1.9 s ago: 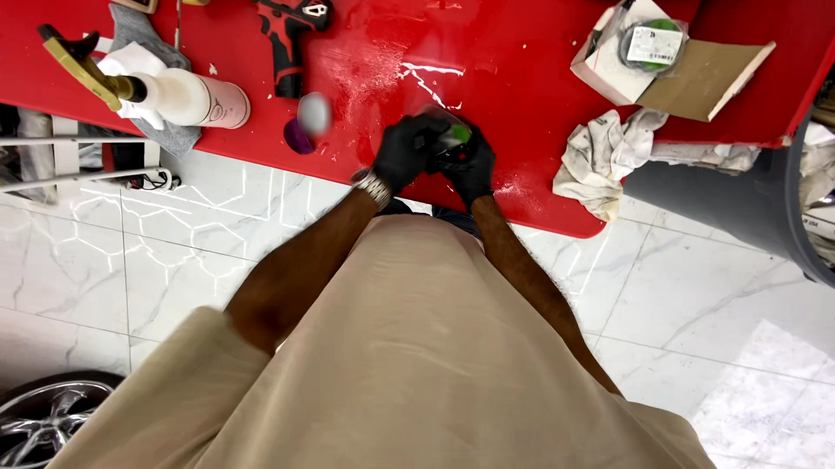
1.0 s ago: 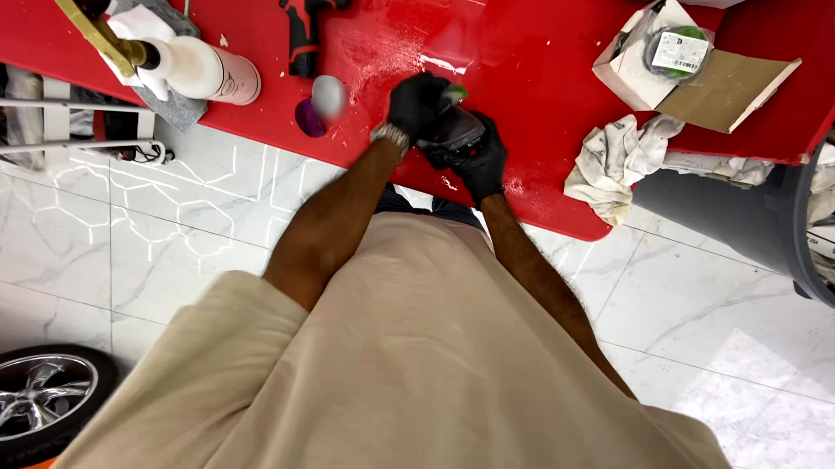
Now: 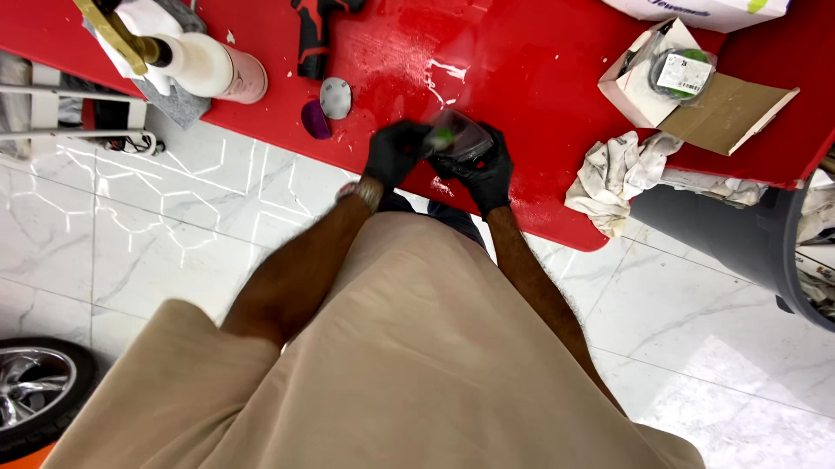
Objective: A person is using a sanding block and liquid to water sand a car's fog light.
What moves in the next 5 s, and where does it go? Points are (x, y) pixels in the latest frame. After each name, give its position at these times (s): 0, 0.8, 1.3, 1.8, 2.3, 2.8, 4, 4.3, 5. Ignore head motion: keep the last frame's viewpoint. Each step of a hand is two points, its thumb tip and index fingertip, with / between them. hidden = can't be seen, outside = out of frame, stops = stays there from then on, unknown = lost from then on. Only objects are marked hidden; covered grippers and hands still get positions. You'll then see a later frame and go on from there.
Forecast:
fog light with clear lens and black housing: (461, 141) (462, 142) (462, 145) (468, 150) (458, 138) (457, 145) (453, 154) (453, 177) (458, 180)
small green sanding block: (440, 137) (447, 135) (461, 104) (472, 120) (456, 149) (441, 124) (415, 139) (409, 155) (444, 152)
left hand: (436, 143)/(433, 125) (446, 142)/(441, 126) (468, 113)/(459, 101) (471, 119)/(469, 107) (448, 141)/(446, 127) (437, 131)/(433, 115) (415, 147)/(409, 126) (407, 161)/(398, 144) (443, 155)/(436, 137)
right hand: (434, 159)/(471, 127) (437, 161)/(475, 129) (442, 163)/(475, 125) (443, 160)/(476, 122) (435, 158)/(472, 123) (434, 163)/(469, 130) (436, 176)/(471, 138) (458, 215)/(493, 164) (458, 215)/(478, 163)

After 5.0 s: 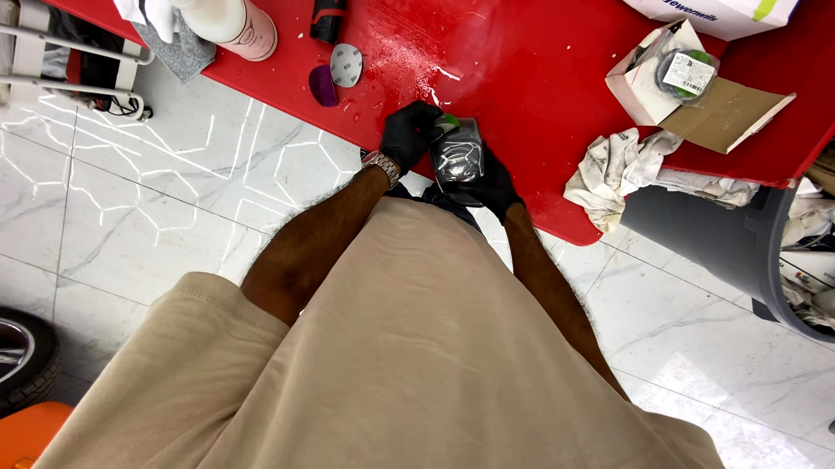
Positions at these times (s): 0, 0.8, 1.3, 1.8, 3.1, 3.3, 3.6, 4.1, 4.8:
fog light with clear lens and black housing: (458, 154) (447, 130) (462, 116) (461, 118) (448, 117) (449, 125) (450, 123) stops
small green sanding block: (446, 124) (444, 90) (462, 118) (469, 96) (453, 73) (472, 84) (471, 81) (467, 82) (455, 73)
left hand: (445, 127)/(440, 107) (449, 98)/(438, 82) (460, 123)/(453, 105) (470, 104)/(463, 96) (465, 75)/(459, 70) (475, 79)/(470, 69) (470, 80)/(468, 69) (465, 80)/(459, 69) (470, 74)/(462, 67)
right hand: (456, 188)/(478, 140) (419, 157)/(480, 103) (443, 127)/(495, 95) (438, 157)/(491, 102) (422, 151)/(482, 95) stops

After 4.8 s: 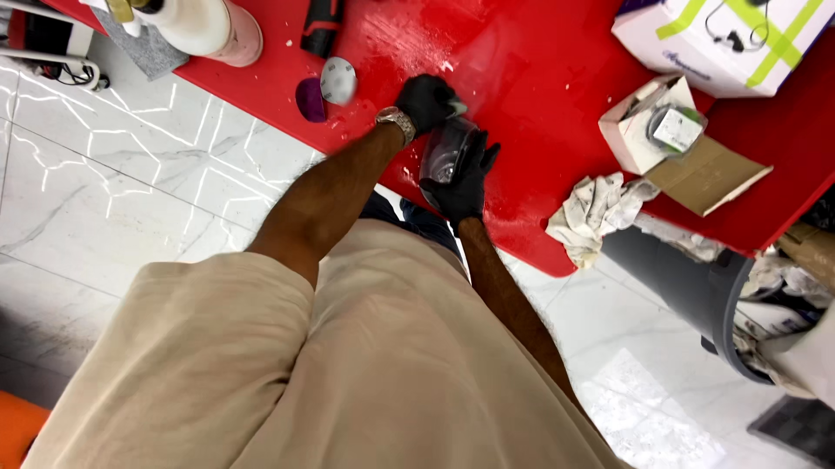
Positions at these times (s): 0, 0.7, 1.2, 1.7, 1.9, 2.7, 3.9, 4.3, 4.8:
fog light with clear lens and black housing: (447, 151) (460, 160) (458, 147) (457, 148) (453, 152) (465, 153) stops
small green sanding block: (457, 107) (480, 131) (465, 133) (448, 127) (436, 131) (466, 145) (450, 126) (457, 109) (469, 104)
left hand: (472, 110)/(464, 101) (479, 129)/(475, 111) (453, 132)/(450, 122) (449, 141)/(438, 127) (444, 141)/(432, 127) (461, 140)/(448, 127) (450, 127)/(446, 113) (462, 116)/(456, 103) (470, 111)/(466, 96)
right hand: (419, 183)/(482, 129) (415, 185)/(490, 132) (424, 180)/(491, 127) (428, 183)/(492, 124) (422, 182)/(491, 124) (430, 186)/(494, 131) (430, 187)/(497, 129) stops

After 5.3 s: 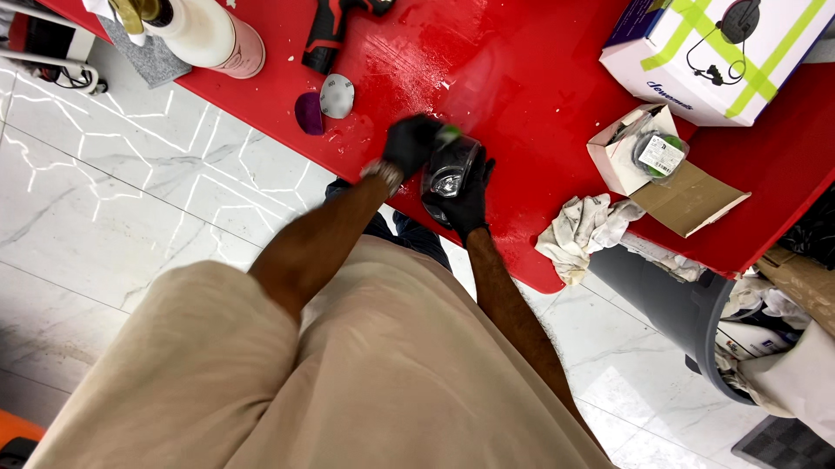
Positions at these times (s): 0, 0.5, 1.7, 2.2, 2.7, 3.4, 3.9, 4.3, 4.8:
small green sanding block: (447, 134) (439, 171) (458, 167) (459, 155) (447, 160) (455, 123) (455, 194) (453, 184) (454, 147)
left hand: (451, 144)/(447, 130) (435, 175)/(432, 160) (454, 174)/(453, 159) (457, 165)/(453, 150) (442, 165)/(440, 151) (451, 136)/(450, 115) (445, 187)/(444, 176) (441, 185)/(442, 174) (447, 163)/(440, 148)
right hand: (421, 201)/(489, 148) (423, 197)/(489, 145) (423, 200)/(485, 142) (423, 200)/(482, 139) (432, 199)/(473, 143) (430, 234)/(499, 144) (423, 221)/(484, 142) stops

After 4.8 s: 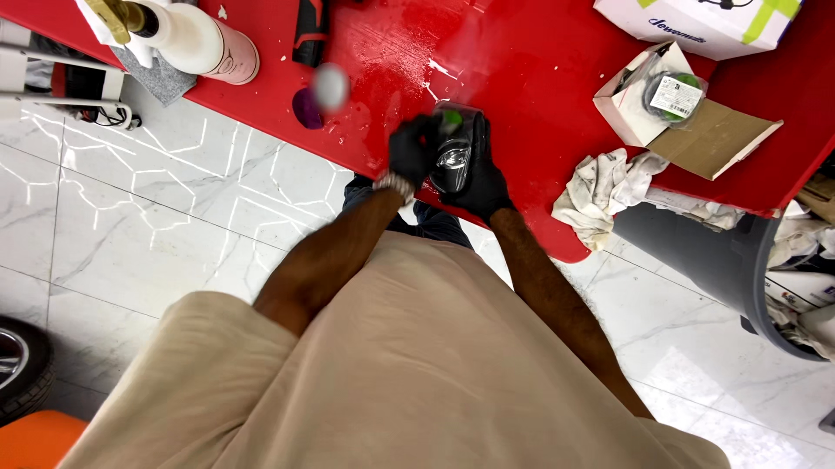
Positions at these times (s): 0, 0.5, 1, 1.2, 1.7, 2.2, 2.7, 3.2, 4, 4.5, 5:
small green sanding block: (449, 120) (453, 152) (445, 100) (451, 162) (446, 101) (438, 150) (437, 117) (432, 104) (452, 146) (459, 147) (450, 100)
left hand: (444, 137)/(435, 123) (444, 155)/(439, 141) (443, 113)/(440, 107) (442, 161)/(440, 152) (445, 119)/(438, 106) (430, 152)/(426, 142) (437, 127)/(430, 120) (437, 120)/(428, 109) (442, 149)/(441, 140) (450, 153)/(446, 142) (452, 115)/(444, 105)

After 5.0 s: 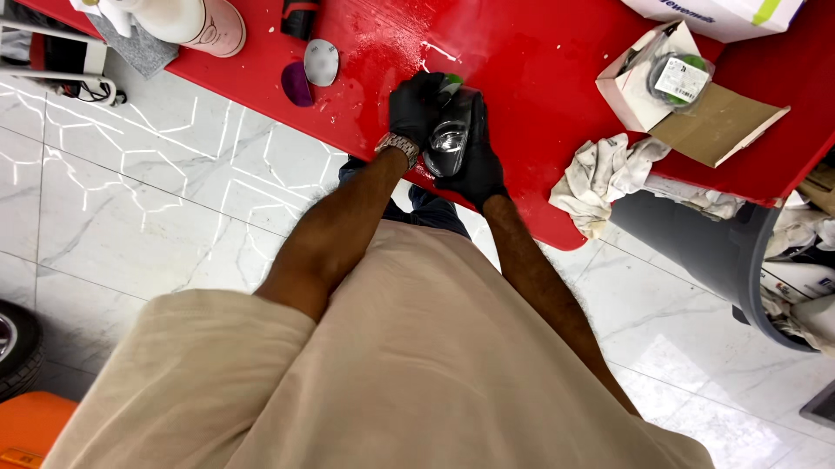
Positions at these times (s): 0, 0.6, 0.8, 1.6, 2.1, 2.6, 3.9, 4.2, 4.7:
fog light with clear lens and black housing: (451, 133) (455, 125) (455, 130) (452, 115) (448, 129) (449, 131) (450, 129) (444, 132) (445, 117)
small green sanding block: (450, 83) (451, 148) (455, 103) (458, 144) (452, 104) (454, 79) (447, 106) (463, 75) (453, 71)
left hand: (452, 99)/(444, 89) (446, 149)/(441, 138) (452, 119)/(445, 108) (460, 148)/(451, 138) (453, 121)/(445, 109) (455, 95)/(445, 81) (453, 112)/(441, 105) (472, 76)/(460, 69) (460, 75)/(451, 68)
right hand: (431, 187)/(481, 100) (428, 187)/(488, 98) (430, 187)/(482, 101) (462, 123)/(480, 94) (417, 176)/(459, 105) (413, 176)/(488, 96) (416, 174)/(483, 95) (417, 177)/(475, 95) (415, 151)/(482, 86)

